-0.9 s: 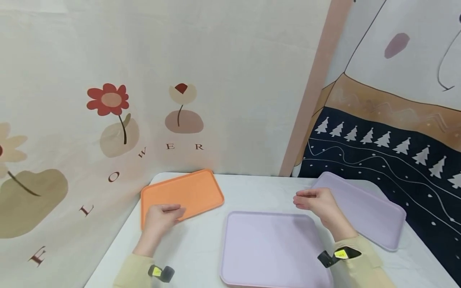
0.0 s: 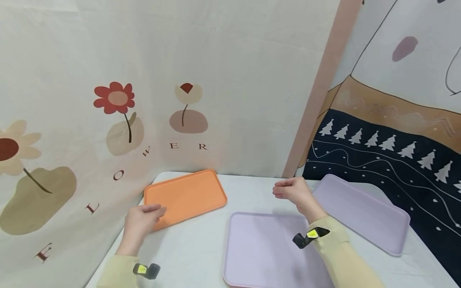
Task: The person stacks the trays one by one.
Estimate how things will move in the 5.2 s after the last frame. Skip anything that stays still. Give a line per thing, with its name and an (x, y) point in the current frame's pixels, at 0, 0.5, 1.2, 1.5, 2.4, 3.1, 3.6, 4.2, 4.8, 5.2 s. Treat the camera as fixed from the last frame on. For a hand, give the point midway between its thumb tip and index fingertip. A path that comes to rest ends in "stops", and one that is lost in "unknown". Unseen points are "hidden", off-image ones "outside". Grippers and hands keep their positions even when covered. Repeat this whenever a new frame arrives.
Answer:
orange tray: (186, 198) (186, 198) (186, 198) (186, 198) (186, 198) (185, 198) (185, 198) (186, 195) (187, 192) (190, 188)
left hand: (156, 209) (142, 211) (135, 216) (134, 217) (138, 222) (137, 223) (137, 222) (136, 217) (136, 214) (139, 211)
right hand: (269, 188) (258, 186) (241, 190) (232, 192) (220, 200) (222, 199) (221, 199) (223, 197) (224, 193) (228, 190)

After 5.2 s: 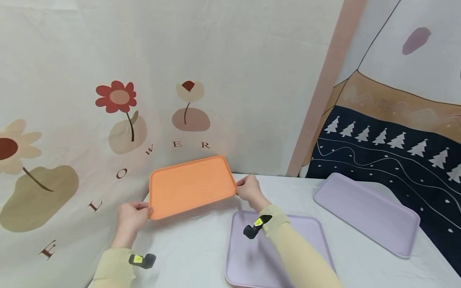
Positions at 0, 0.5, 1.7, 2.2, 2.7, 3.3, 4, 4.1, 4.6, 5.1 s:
orange tray: (192, 187) (201, 184) (222, 182) (229, 183) (236, 185) (248, 185) (261, 194) (262, 194) (268, 201) (272, 208)
left hand: (142, 209) (149, 203) (171, 199) (178, 199) (184, 199) (194, 201) (205, 206) (206, 207) (211, 212) (215, 219)
right hand: (230, 189) (239, 190) (262, 192) (271, 195) (279, 199) (289, 198) (303, 205) (305, 206) (312, 215) (318, 224)

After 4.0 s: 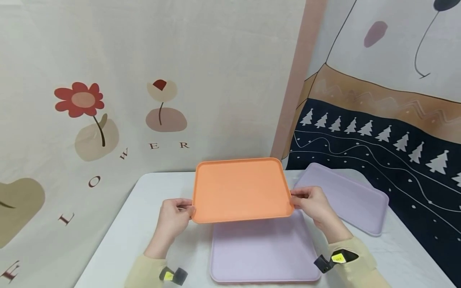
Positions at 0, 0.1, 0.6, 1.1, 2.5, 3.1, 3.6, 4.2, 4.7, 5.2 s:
orange tray: (242, 190) (243, 191) (249, 196) (253, 203) (259, 225) (261, 233) (261, 236) (263, 239) stops
left hand: (187, 208) (187, 208) (193, 213) (197, 219) (203, 240) (203, 248) (204, 251) (205, 255) (205, 257) (206, 259)
right hand: (283, 197) (285, 198) (292, 206) (298, 215) (306, 240) (307, 247) (308, 250) (309, 252) stops

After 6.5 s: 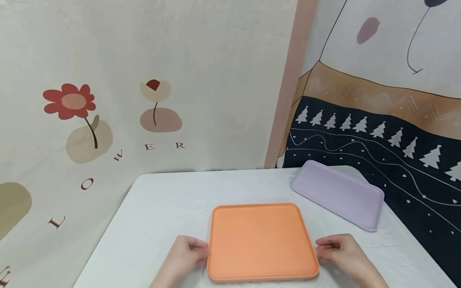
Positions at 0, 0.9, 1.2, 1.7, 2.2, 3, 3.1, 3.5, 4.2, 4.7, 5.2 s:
lavender tray: (339, 195) (339, 195) (339, 195) (339, 195) (339, 195) (339, 195) (339, 195) (339, 195) (335, 195) (330, 197) (329, 198)
left hand: (202, 251) (203, 216) (211, 205) (233, 192) (256, 184) (282, 180) (283, 182) (283, 185) (280, 185) (276, 187) (275, 187)
right hand: (311, 248) (323, 235) (334, 229) (348, 224) (360, 223) (377, 228) (376, 228) (372, 228) (370, 229) (368, 230) (365, 230)

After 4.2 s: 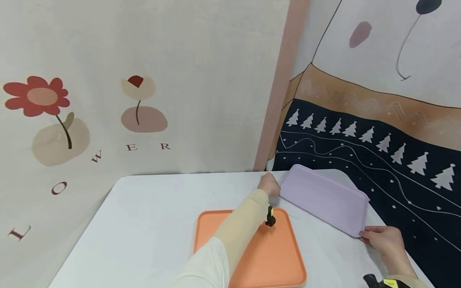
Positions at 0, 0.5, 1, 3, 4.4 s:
lavender tray: (325, 200) (320, 202) (319, 202) (312, 192) (290, 190)
left hand: (270, 188) (265, 191) (265, 191) (258, 183) (239, 188)
right hand: (358, 234) (356, 235) (353, 235) (354, 209) (333, 201)

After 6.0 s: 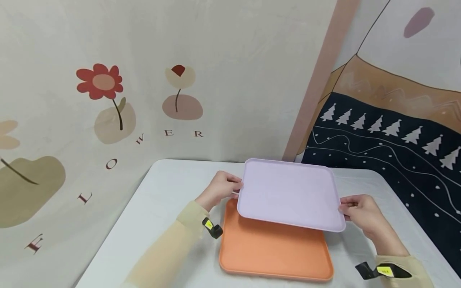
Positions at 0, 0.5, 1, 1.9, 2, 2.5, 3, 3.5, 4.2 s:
lavender tray: (290, 194) (281, 203) (278, 211) (276, 224) (277, 225) (276, 231) (275, 235) stops
left hand: (237, 185) (226, 194) (223, 203) (220, 218) (220, 219) (219, 224) (219, 228) stops
right hand: (336, 206) (328, 211) (326, 217) (324, 230) (324, 231) (323, 237) (323, 241) (321, 244) (323, 245)

